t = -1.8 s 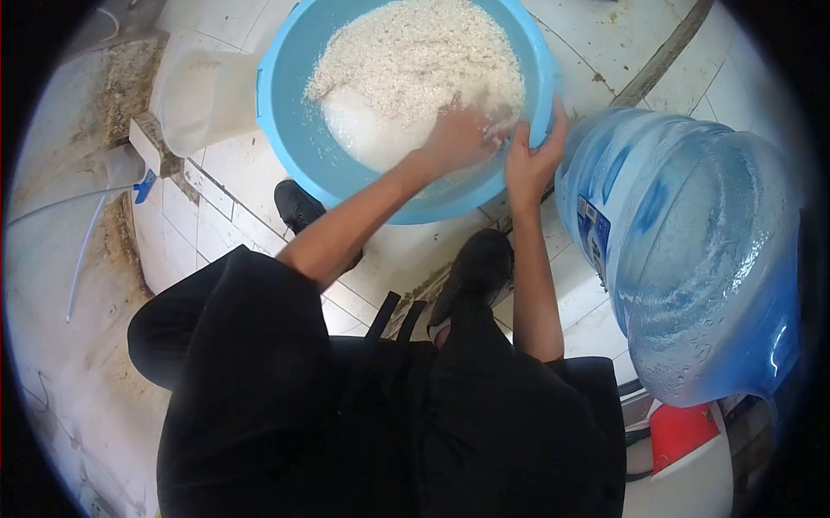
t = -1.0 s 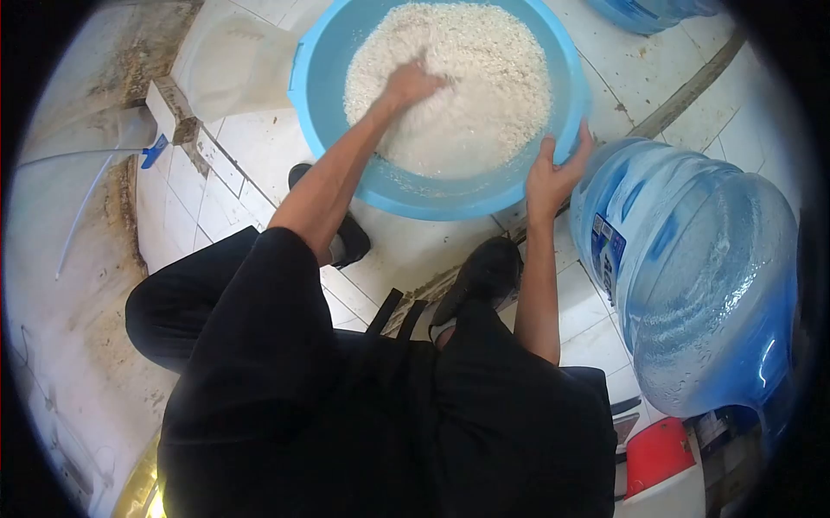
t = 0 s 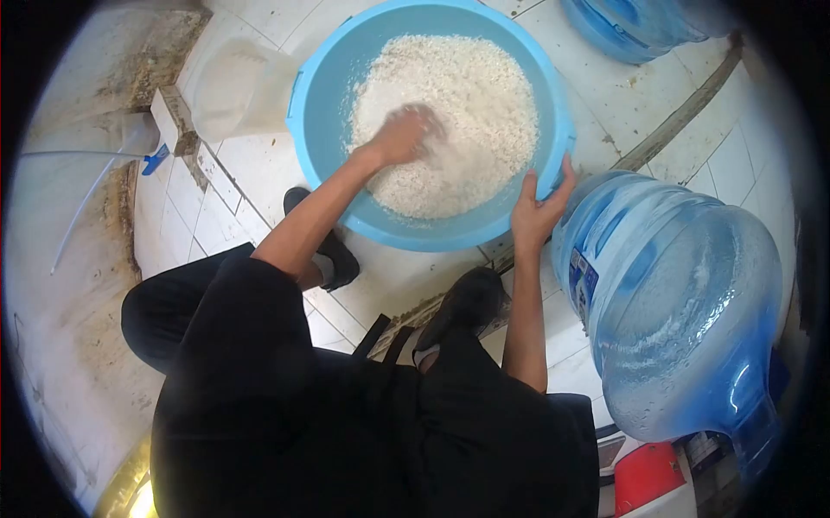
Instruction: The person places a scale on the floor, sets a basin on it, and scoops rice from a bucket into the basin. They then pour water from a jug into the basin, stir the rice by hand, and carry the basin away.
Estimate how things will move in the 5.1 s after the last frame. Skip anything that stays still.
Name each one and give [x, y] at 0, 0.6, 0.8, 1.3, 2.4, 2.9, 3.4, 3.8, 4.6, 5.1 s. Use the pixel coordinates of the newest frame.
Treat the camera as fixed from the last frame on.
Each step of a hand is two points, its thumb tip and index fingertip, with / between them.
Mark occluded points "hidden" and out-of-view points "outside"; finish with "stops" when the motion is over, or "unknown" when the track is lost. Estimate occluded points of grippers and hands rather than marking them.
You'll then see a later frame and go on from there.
left hand: [437, 161]/[443, 136] [433, 106]/[426, 101] [459, 103]/[460, 84] [465, 148]/[478, 123] [444, 136]/[422, 121] [427, 117]/[391, 96] [447, 152]/[446, 112] [421, 145]/[408, 150] [412, 167]/[401, 160] [391, 112]/[438, 110]

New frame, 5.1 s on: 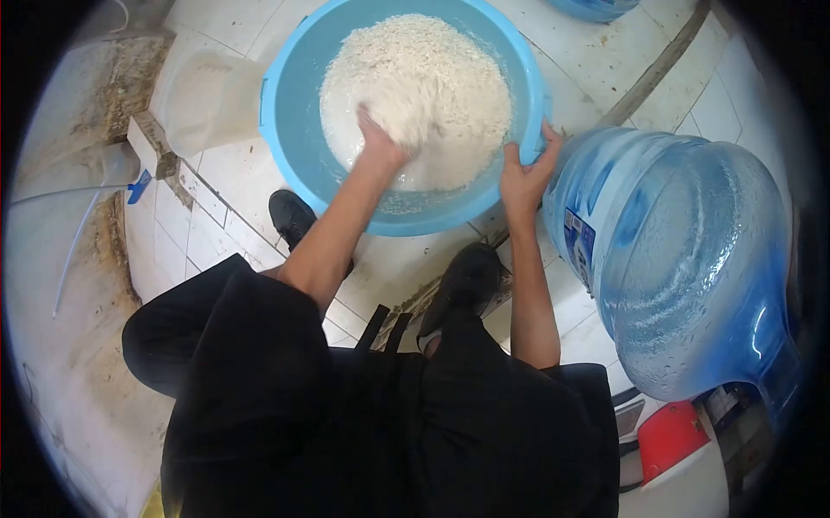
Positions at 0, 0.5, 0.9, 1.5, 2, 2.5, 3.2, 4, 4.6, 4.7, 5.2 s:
left hand: [362, 100]/[409, 92] [408, 108]/[395, 100] [425, 89]/[422, 62] [474, 173]/[475, 151] [360, 146]/[368, 99] [420, 137]/[445, 102] [395, 133]/[416, 114] [424, 198]/[440, 171] [366, 131]/[334, 78] [376, 124]/[341, 87] [421, 108]/[413, 106]
right hand: [514, 144]/[542, 124] [512, 143]/[540, 124] [514, 145]/[542, 124] [508, 153]/[538, 134] [504, 158]/[533, 140] [513, 139]/[539, 120] [516, 133]/[540, 112] [510, 138]/[537, 120] [510, 136]/[535, 118] [512, 135]/[536, 117] [519, 131]/[542, 111]

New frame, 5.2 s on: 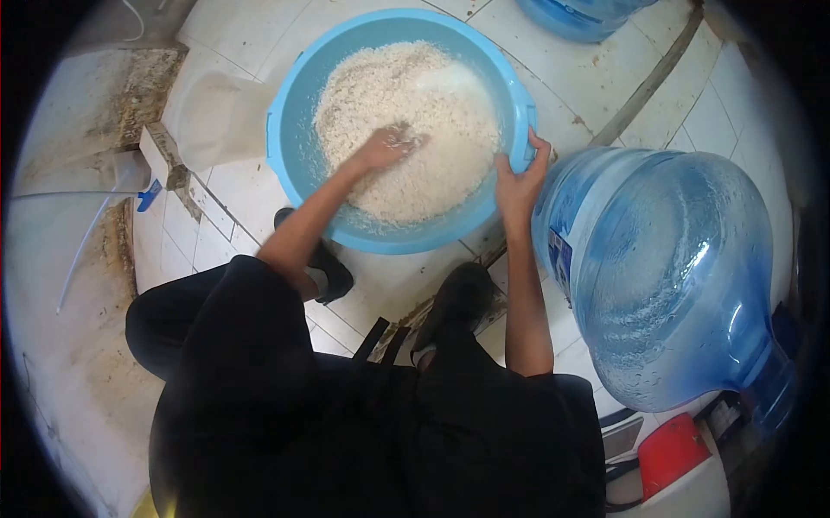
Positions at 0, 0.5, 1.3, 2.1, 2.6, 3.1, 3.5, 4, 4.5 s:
left hand: [417, 133]/[411, 130] [392, 171]/[395, 174] [350, 83]/[330, 80] [362, 112]/[335, 98] [462, 62]/[453, 57] [418, 197]/[443, 159] [413, 109]/[397, 90] [409, 142]/[412, 121] [412, 102]/[415, 71]

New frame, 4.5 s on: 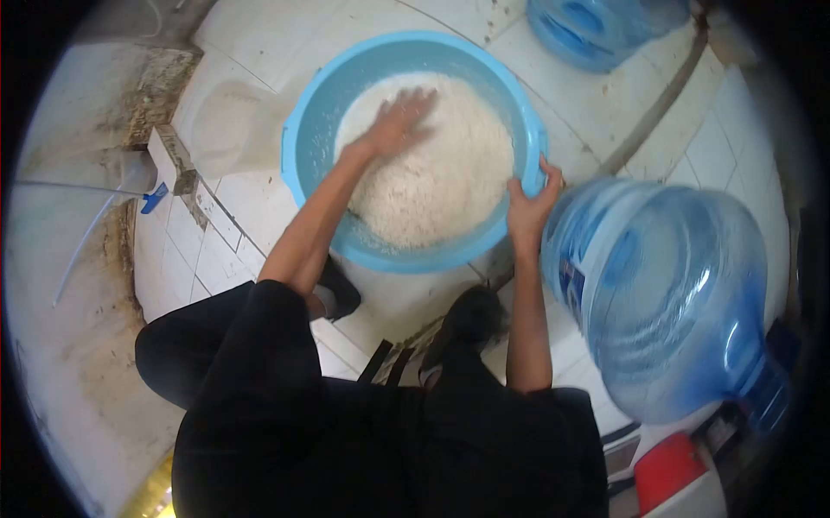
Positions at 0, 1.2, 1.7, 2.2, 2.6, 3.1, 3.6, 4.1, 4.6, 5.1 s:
light blue plastic basin of rice: [414, 152] [416, 152] [412, 153] [404, 162] [392, 151] [392, 183] [391, 204] [387, 224] [388, 235] [389, 239]
left hand: [430, 126]/[434, 95] [441, 173]/[430, 125] [396, 277]/[396, 255] [363, 276]/[368, 267] [325, 267]/[335, 253] [318, 277]/[328, 268] [322, 272]/[328, 266] [307, 269]/[318, 261] stops
right hand: [517, 171]/[541, 153] [515, 179]/[539, 160] [500, 213]/[489, 225] [493, 230]/[477, 241] [496, 213]/[475, 227] [480, 259]/[459, 267] [474, 266]/[454, 265] [484, 270]/[458, 260] [482, 275]/[458, 256] [482, 278]/[456, 258]

